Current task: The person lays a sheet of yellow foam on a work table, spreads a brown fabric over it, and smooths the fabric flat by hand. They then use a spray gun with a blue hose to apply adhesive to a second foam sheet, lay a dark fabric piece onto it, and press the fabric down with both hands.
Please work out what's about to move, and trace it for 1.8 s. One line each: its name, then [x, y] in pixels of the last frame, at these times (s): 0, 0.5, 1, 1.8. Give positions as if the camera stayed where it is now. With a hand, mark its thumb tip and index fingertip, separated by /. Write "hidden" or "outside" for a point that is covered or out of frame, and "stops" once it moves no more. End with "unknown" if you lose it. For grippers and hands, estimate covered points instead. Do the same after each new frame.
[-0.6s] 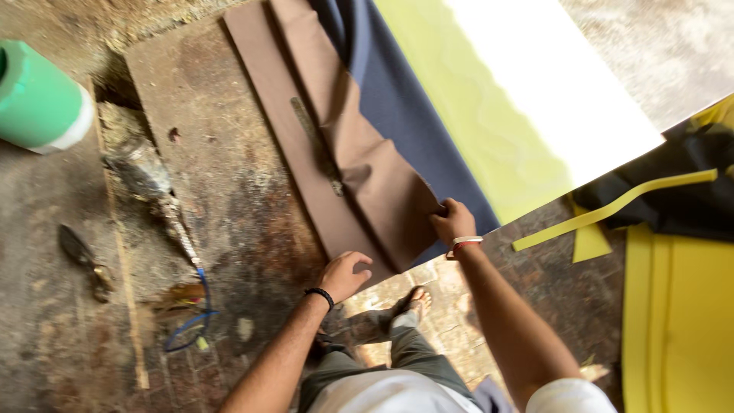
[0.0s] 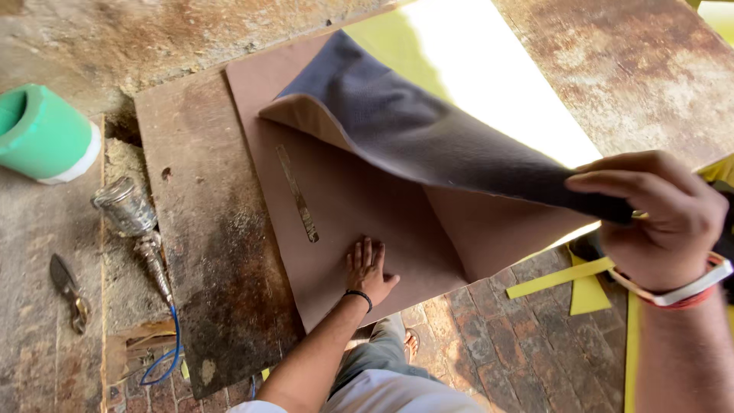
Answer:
brown fabric sheet with dark blue backing: [384, 184] [383, 185] [388, 189] [413, 184]
left hand: [397, 277]/[380, 242] [479, 267]/[480, 234] [549, 232]/[528, 219] [494, 215]/[484, 190]
right hand: [619, 202]/[584, 177] [690, 234]/[692, 217] [622, 228]/[626, 225] [530, 214]/[537, 187]

